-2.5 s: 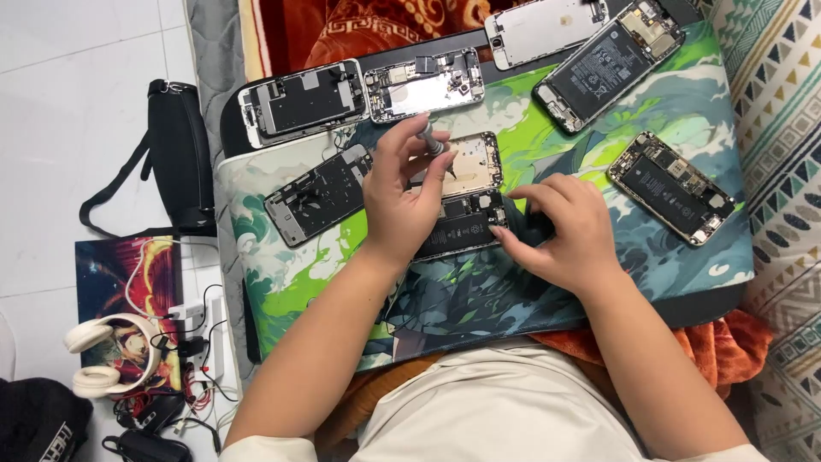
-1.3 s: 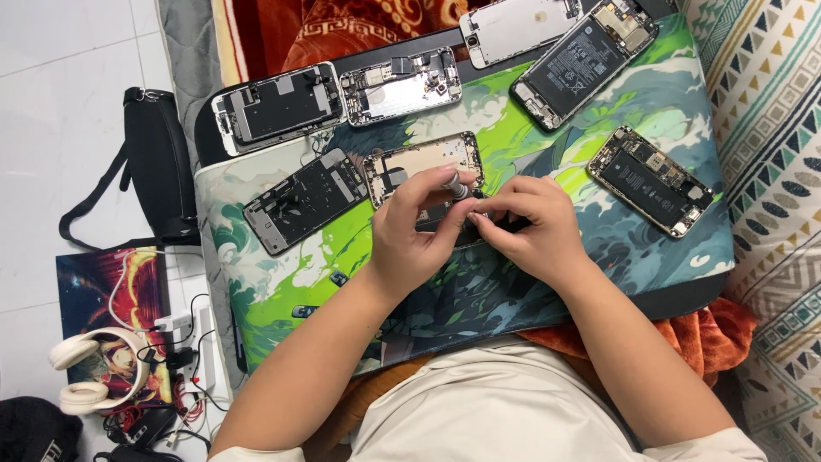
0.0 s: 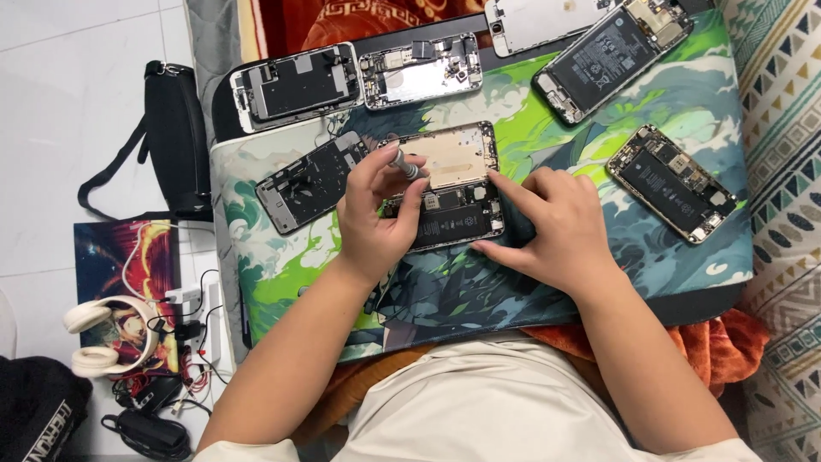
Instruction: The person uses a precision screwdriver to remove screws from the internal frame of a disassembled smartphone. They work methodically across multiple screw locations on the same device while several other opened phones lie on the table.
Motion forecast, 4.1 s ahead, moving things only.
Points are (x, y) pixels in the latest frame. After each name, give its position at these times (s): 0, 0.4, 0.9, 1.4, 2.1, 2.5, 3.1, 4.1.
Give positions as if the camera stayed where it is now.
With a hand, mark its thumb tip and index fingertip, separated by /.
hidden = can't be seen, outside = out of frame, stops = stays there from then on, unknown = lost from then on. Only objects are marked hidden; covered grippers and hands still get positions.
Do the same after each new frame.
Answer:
silver precision screwdriver: (407, 166) (410, 167) (417, 169) (421, 172) (434, 183) stops
left hand: (423, 181)/(391, 145) (426, 182)/(394, 144) (429, 182)/(405, 146) (432, 184)/(413, 148) (457, 193)/(438, 167) (459, 187)/(437, 162) (449, 189)/(440, 166) (463, 183)/(440, 160)

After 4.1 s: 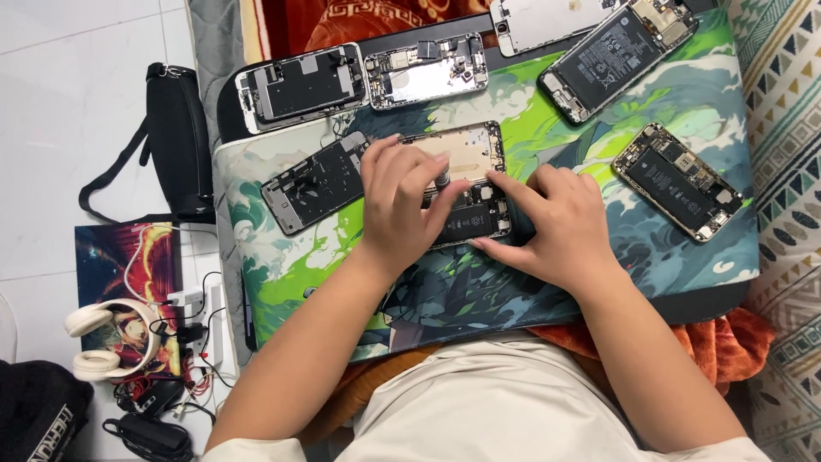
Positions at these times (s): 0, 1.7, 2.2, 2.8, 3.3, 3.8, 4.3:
silver precision screwdriver: (440, 178) (423, 204) (424, 204) (435, 204) (437, 204) (451, 194) (442, 182)
opened phone with black battery: (458, 216) (446, 240) (446, 240) (446, 240) (457, 229) (463, 229) (464, 221)
left hand: (467, 181)/(446, 158) (440, 202)/(428, 190) (437, 204)/(429, 192) (449, 202)/(436, 192) (456, 210)/(441, 189) (462, 201)/(455, 180) (455, 188)/(443, 160)
right hand: (478, 234)/(490, 174) (307, 461)/(301, 457) unknown

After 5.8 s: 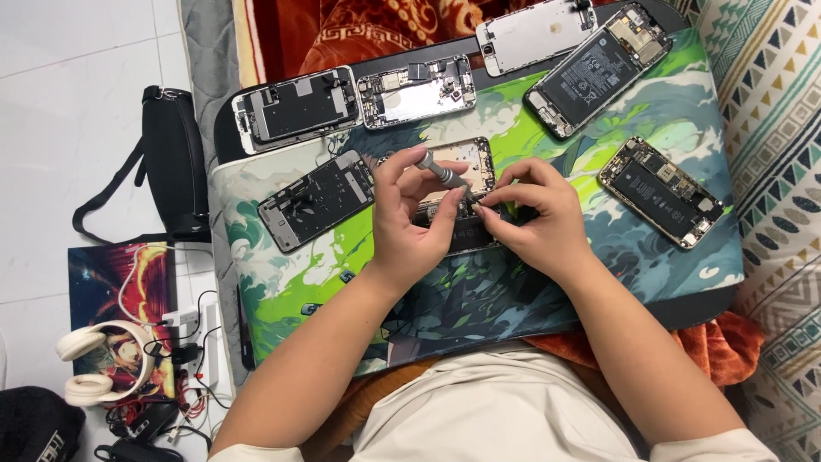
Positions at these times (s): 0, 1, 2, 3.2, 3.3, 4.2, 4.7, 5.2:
silver precision screwdriver: (444, 175) (444, 177) (493, 217) hidden hidden hidden hidden hidden
opened phone with black battery: (457, 228) (457, 227) (454, 230) (410, 226) stops
left hand: (461, 192)/(422, 149) (459, 195)/(426, 154) (494, 231)/(501, 193) (519, 246)/(527, 228) (518, 239)/(526, 222) (516, 245)/(527, 232) (525, 244)/(529, 221) (521, 239)/(523, 221)
right hand: (482, 206)/(484, 201) (481, 235)/(486, 194) (488, 241)/(485, 188) (485, 243)/(491, 192) (485, 239)/(491, 188) (483, 239)/(495, 165) stops

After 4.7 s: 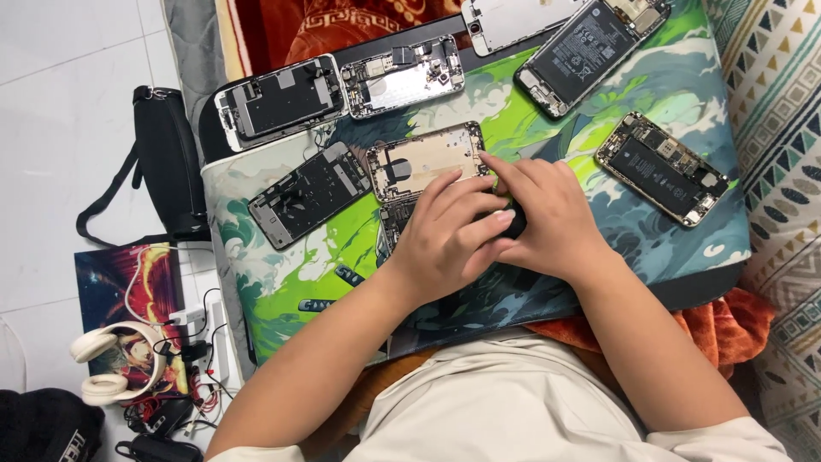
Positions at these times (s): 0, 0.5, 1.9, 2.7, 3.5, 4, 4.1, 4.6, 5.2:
silver precision screwdriver: hidden hidden (375, 163) (408, 170) (419, 196) (419, 189) (420, 188) (419, 186) (389, 172)
opened phone with black battery: (398, 218) (399, 219) (439, 220) (441, 218) (441, 216) (440, 216) stops
left hand: (514, 235)/(515, 211) (510, 230)/(509, 212) (388, 177)/(347, 132) (417, 186)/(399, 144) (416, 213)/(434, 174) (414, 211)/(423, 167) (415, 212)/(423, 164) (420, 207)/(427, 159) (404, 185)/(365, 145)
right hand: (475, 234)/(481, 153) (476, 234)/(482, 152) (461, 237)/(464, 172) (462, 238)/(463, 176) (461, 237)/(463, 175) (461, 237)/(463, 174) (460, 236)/(462, 175) (460, 237)/(462, 174) (456, 212)/(457, 183)

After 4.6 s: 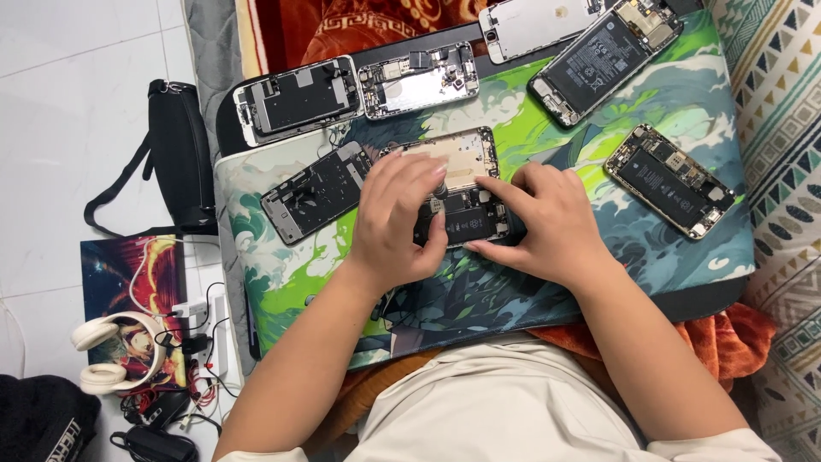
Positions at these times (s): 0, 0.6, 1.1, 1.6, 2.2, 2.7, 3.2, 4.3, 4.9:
silver precision screwdriver: (437, 187) (408, 172) (394, 167) (416, 161) (453, 174) (457, 179) (463, 190) hidden (445, 179)
left hand: (436, 209)/(449, 161) (421, 186)/(387, 144) (411, 182)/(368, 143) (429, 173)/(396, 125) (460, 189)/(452, 148) (462, 191)/(462, 154) (448, 217)/(481, 173) (455, 216)/(481, 165) (453, 189)/(440, 155)
right hand: (473, 240)/(478, 179) (471, 215)/(473, 187) (451, 180)/(451, 179) (495, 210)/(497, 183) (481, 244)/(486, 186) (482, 244)/(486, 187) (485, 242)/(486, 185) (483, 242)/(485, 186) (479, 219)/(486, 181)

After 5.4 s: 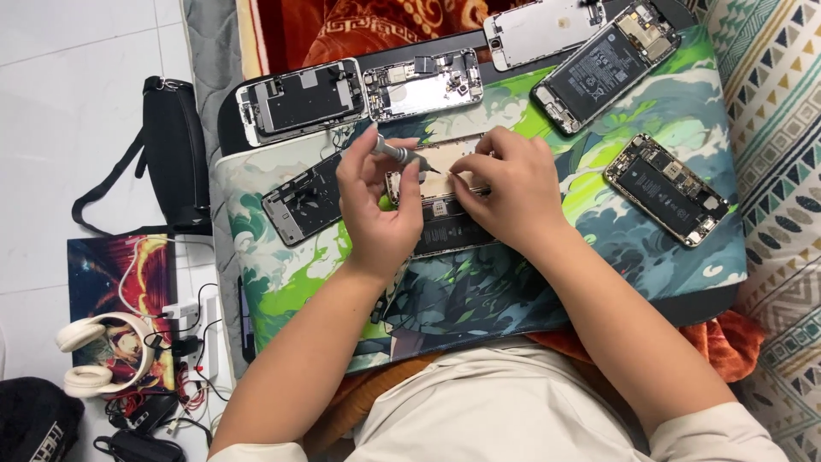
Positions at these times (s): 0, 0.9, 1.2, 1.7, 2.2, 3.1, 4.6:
silver precision screwdriver: (402, 155) (492, 193) (502, 202) (505, 206) hidden hidden (410, 151)
opened phone with black battery: (445, 227) (473, 222) (476, 223) (475, 223) (486, 227) (487, 227) (453, 227)
left hand: (415, 167)/(373, 130) (498, 206)/(497, 166) (509, 212)/(519, 177) (508, 216)/(524, 185) (483, 234)/(531, 198) (481, 242)/(527, 204) (418, 162)/(374, 124)
right hand: (456, 173)/(456, 173) (496, 245)/(506, 182) (494, 243)/(505, 185) (497, 242)/(505, 186) (498, 243)/(500, 185) (496, 243)/(501, 187) (471, 183)/(471, 181)

